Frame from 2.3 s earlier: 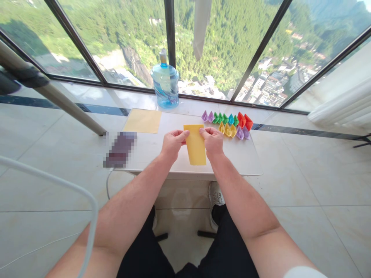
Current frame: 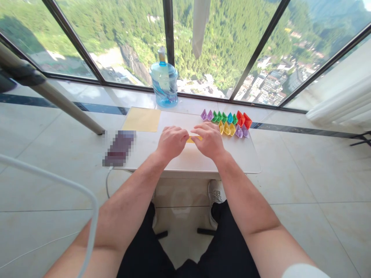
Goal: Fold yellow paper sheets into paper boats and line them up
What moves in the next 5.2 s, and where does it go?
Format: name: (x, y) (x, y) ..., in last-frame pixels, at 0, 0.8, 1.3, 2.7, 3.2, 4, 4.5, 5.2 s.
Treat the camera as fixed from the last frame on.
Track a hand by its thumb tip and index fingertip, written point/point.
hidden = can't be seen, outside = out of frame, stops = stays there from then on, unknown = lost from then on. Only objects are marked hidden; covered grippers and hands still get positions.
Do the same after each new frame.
folded yellow paper: (191, 140) (192, 140) (194, 149) (192, 151) stops
left hand: (188, 136)/(187, 140) (183, 134)/(183, 137) (188, 147)/(193, 146) (189, 151)/(192, 148) (189, 150)/(194, 149) (189, 150)/(195, 147) (189, 151)/(194, 147) (194, 150)/(194, 148)
right hand: (193, 136)/(191, 135) (199, 133)/(200, 136) (196, 141)/(199, 142) (196, 150)/(192, 151) (197, 154)/(191, 153) stops

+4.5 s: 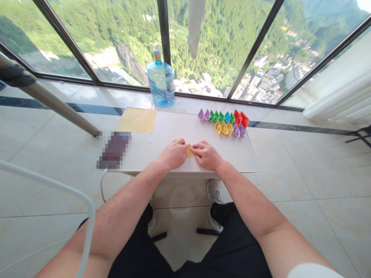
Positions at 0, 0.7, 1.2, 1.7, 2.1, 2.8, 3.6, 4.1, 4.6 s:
right hand: (195, 153)/(189, 154) (196, 153)/(188, 154) (196, 153)/(189, 153) (196, 153)/(189, 153) (205, 154)/(199, 154) (209, 152)/(199, 148) (197, 154)/(199, 150) (192, 153)/(192, 150) (195, 148)/(190, 144)

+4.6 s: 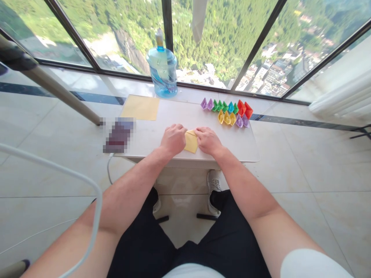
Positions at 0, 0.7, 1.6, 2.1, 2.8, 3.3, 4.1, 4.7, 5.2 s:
folded yellow paper: (190, 141) (187, 137) (190, 133) (189, 132) stops
right hand: (197, 137)/(192, 133) (185, 151)/(187, 141) (202, 138)/(198, 138) (199, 131)/(198, 133) (196, 131)/(196, 132) (195, 131)/(196, 132) (195, 131)/(196, 132) (195, 131)/(197, 130) (195, 133)/(202, 128)

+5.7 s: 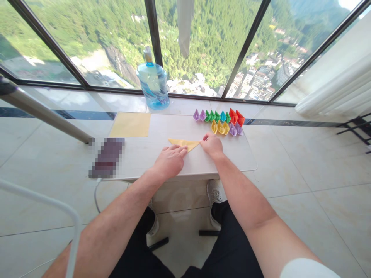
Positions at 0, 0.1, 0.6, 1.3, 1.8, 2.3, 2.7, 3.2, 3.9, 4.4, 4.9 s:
folded yellow paper: (185, 144) (185, 144) (183, 144) (184, 149) (184, 150) (183, 152) (183, 150) (182, 153) stops
left hand: (181, 157)/(188, 152) (181, 158)/(189, 152) (181, 158)/(189, 152) (179, 149)/(181, 148) (181, 151)/(179, 145) (177, 147)/(179, 147) (172, 147)/(176, 148) (176, 148)/(179, 148) (175, 150)/(181, 150) (176, 151)/(180, 154) (175, 155)/(178, 156)
right hand: (202, 141)/(203, 141) (202, 139)/(200, 140) (191, 147)/(192, 147) (187, 149)/(191, 147) (188, 149)/(185, 142) (187, 147)/(183, 145) (193, 144)/(190, 146) (190, 146)/(186, 147) (188, 149)/(184, 150) (188, 150)/(187, 153) (190, 152)/(189, 154)

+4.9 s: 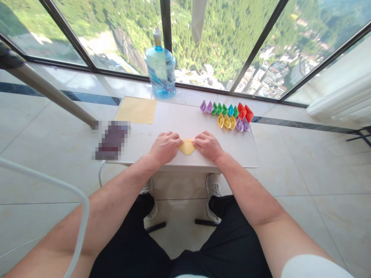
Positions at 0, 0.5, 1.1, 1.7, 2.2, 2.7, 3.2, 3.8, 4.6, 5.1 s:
folded yellow paper: (187, 146) (187, 145) (190, 143) (189, 143) (189, 138) (180, 131) (189, 139) (189, 144) stops
left hand: (178, 145)/(181, 146) (176, 145)/(172, 146) (191, 153)/(189, 140) (188, 150)/(189, 137) (184, 142)/(185, 141) (182, 126)/(179, 128) (180, 134)/(176, 135) (182, 140)/(184, 135) (179, 136)/(182, 138) (181, 137)/(184, 140)
right hand: (193, 144)/(192, 145) (197, 145)/(198, 144) (195, 146)/(199, 142) (197, 140)/(194, 142) (199, 139)/(193, 133) (184, 138)/(186, 134) (196, 135)/(201, 139) (198, 140)/(197, 137) (197, 136)/(194, 138) (192, 138)/(190, 140)

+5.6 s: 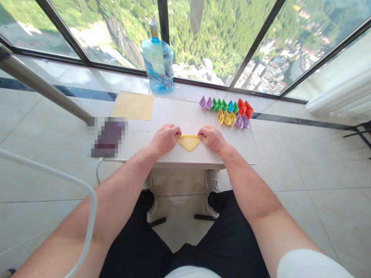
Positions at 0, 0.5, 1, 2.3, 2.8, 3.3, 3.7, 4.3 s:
left hand: (178, 134)/(181, 137) (178, 135)/(180, 137) (182, 137)/(185, 137) (181, 137)/(184, 139) (182, 137)/(187, 139) (182, 139)/(187, 141) stops
right hand: (200, 135)/(198, 137) (196, 137)/(193, 137) (189, 135)/(188, 137) (201, 136)/(198, 139) (197, 138)/(193, 140) stops

